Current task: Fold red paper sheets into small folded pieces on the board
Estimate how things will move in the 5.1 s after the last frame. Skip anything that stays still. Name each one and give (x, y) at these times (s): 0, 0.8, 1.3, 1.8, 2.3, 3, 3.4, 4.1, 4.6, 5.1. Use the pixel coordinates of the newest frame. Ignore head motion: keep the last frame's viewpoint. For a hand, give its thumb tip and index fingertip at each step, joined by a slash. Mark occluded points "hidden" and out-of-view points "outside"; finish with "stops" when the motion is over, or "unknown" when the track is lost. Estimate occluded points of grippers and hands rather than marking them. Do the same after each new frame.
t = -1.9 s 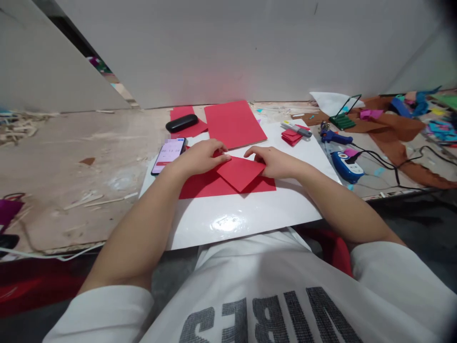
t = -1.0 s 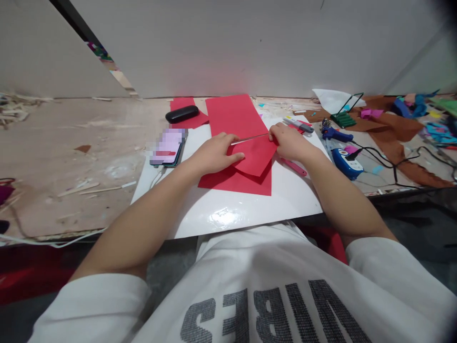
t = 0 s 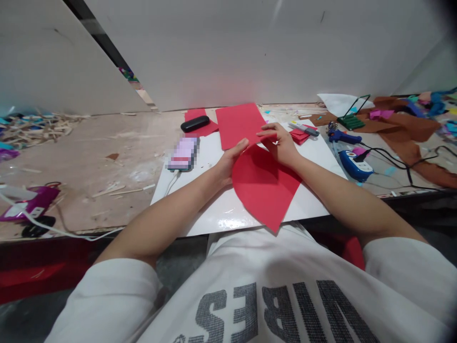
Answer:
red paper sheet: (264, 185) (252, 189) (256, 167) (237, 181) (246, 165) (252, 168) (249, 172) (247, 180) (249, 182) (249, 186)
left hand: (254, 138)/(259, 140) (241, 140)/(237, 139) (251, 146)/(235, 135) (241, 166)/(243, 152) (243, 149)/(246, 139) (237, 166)/(249, 143) (226, 157)/(241, 146) (228, 155)/(236, 152) (251, 160)/(252, 153) (254, 175)/(255, 166)
right hand: (259, 140)/(256, 139) (254, 154)/(258, 154) (263, 139)/(268, 136) (264, 137)/(266, 118) (260, 152)/(256, 145) (263, 157)/(270, 151) (259, 163)/(258, 155) (261, 171)/(264, 157) (262, 179)/(269, 161) (263, 179)/(270, 170)

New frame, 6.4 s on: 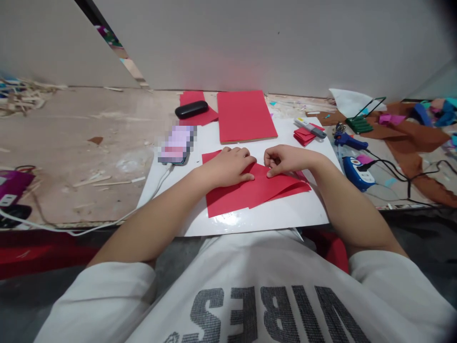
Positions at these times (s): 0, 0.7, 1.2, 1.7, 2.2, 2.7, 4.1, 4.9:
red paper sheet: (248, 188) (251, 186) (248, 184) (244, 169) (247, 170) (245, 167) (242, 179) (242, 178)
left hand: (253, 175)/(252, 165) (253, 176)/(252, 165) (245, 170)/(239, 163) (239, 149)/(243, 143) (247, 162)/(254, 147) (246, 152)/(245, 145) (244, 153)/(234, 154) (243, 133)/(231, 147)
right hand: (266, 180)/(269, 166) (263, 178)/(269, 167) (267, 183)/(271, 169) (262, 170)/(277, 165) (259, 170)/(268, 163) (260, 166)/(271, 163) (255, 166)/(267, 165) (253, 171)/(255, 154)

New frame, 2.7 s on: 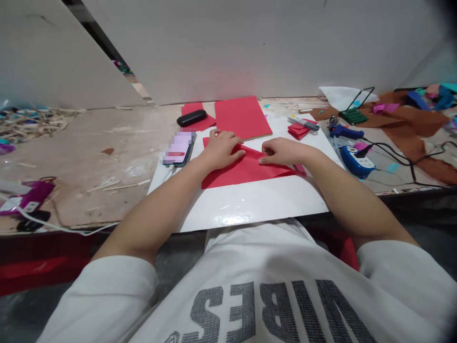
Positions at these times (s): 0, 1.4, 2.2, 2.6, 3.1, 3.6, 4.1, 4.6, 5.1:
red paper sheet: (243, 166) (241, 177) (241, 176) (241, 172) (243, 175) (242, 177) (239, 178) stops
left hand: (243, 151)/(242, 145) (241, 152)/(233, 155) (239, 133)/(228, 148) (244, 145)/(241, 144) (246, 153)/(241, 150) unknown
right hand: (257, 163)/(268, 159) (252, 163)/(263, 161) (250, 167)/(250, 150) (251, 161)/(253, 149) (253, 154)/(260, 151) (249, 163)/(245, 151) (249, 160)/(250, 157) (250, 157)/(256, 158) (266, 176)/(269, 165)

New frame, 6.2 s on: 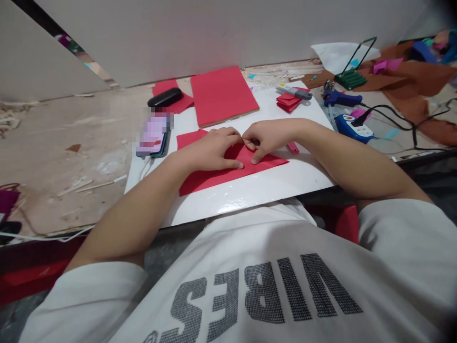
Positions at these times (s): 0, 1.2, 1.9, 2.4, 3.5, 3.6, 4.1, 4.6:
left hand: (245, 166)/(242, 150) (252, 170)/(251, 147) (255, 167)/(256, 149) (257, 169)/(259, 151) (233, 140)/(233, 140) (234, 141)/(233, 140) (234, 142)/(233, 141) (235, 144)/(235, 144)

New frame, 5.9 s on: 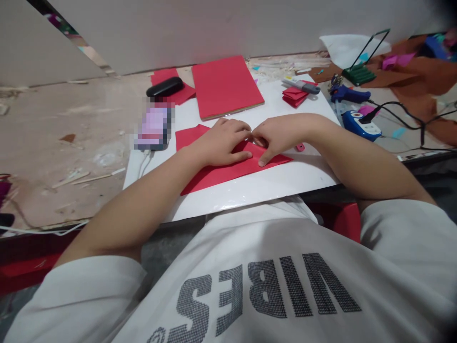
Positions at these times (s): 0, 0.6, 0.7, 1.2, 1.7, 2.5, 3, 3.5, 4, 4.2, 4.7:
left hand: (249, 154)/(254, 143) (255, 165)/(258, 143) (255, 165)/(258, 142) (256, 164)/(259, 141) (255, 164)/(258, 142) (253, 157)/(257, 148) (253, 157)/(257, 148) (253, 153)/(257, 147) (254, 155)/(265, 148) (259, 162)/(269, 154) (258, 163)/(267, 156)
right hand: (259, 166)/(264, 151) (264, 167)/(273, 148) (268, 163)/(273, 142) (283, 158)/(281, 162) (289, 153)/(281, 164) (282, 164)/(270, 162) (283, 159)/(275, 164) stops

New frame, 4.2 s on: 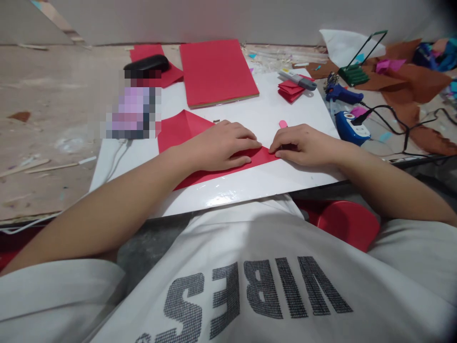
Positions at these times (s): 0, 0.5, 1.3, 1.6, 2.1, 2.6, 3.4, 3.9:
left hand: (250, 158)/(261, 150) (250, 159)/(259, 152) (248, 158)/(261, 147) (245, 169)/(260, 154) (228, 161)/(226, 128) (221, 148)/(209, 114) (222, 148)/(209, 112) (217, 148)/(210, 117)
right hand: (275, 154)/(269, 158) (274, 154)/(269, 159) (277, 155)/(259, 162) (275, 156)/(259, 163) (274, 156)/(259, 164) (257, 152)/(248, 159) (272, 158)/(257, 155) (283, 162)/(278, 170)

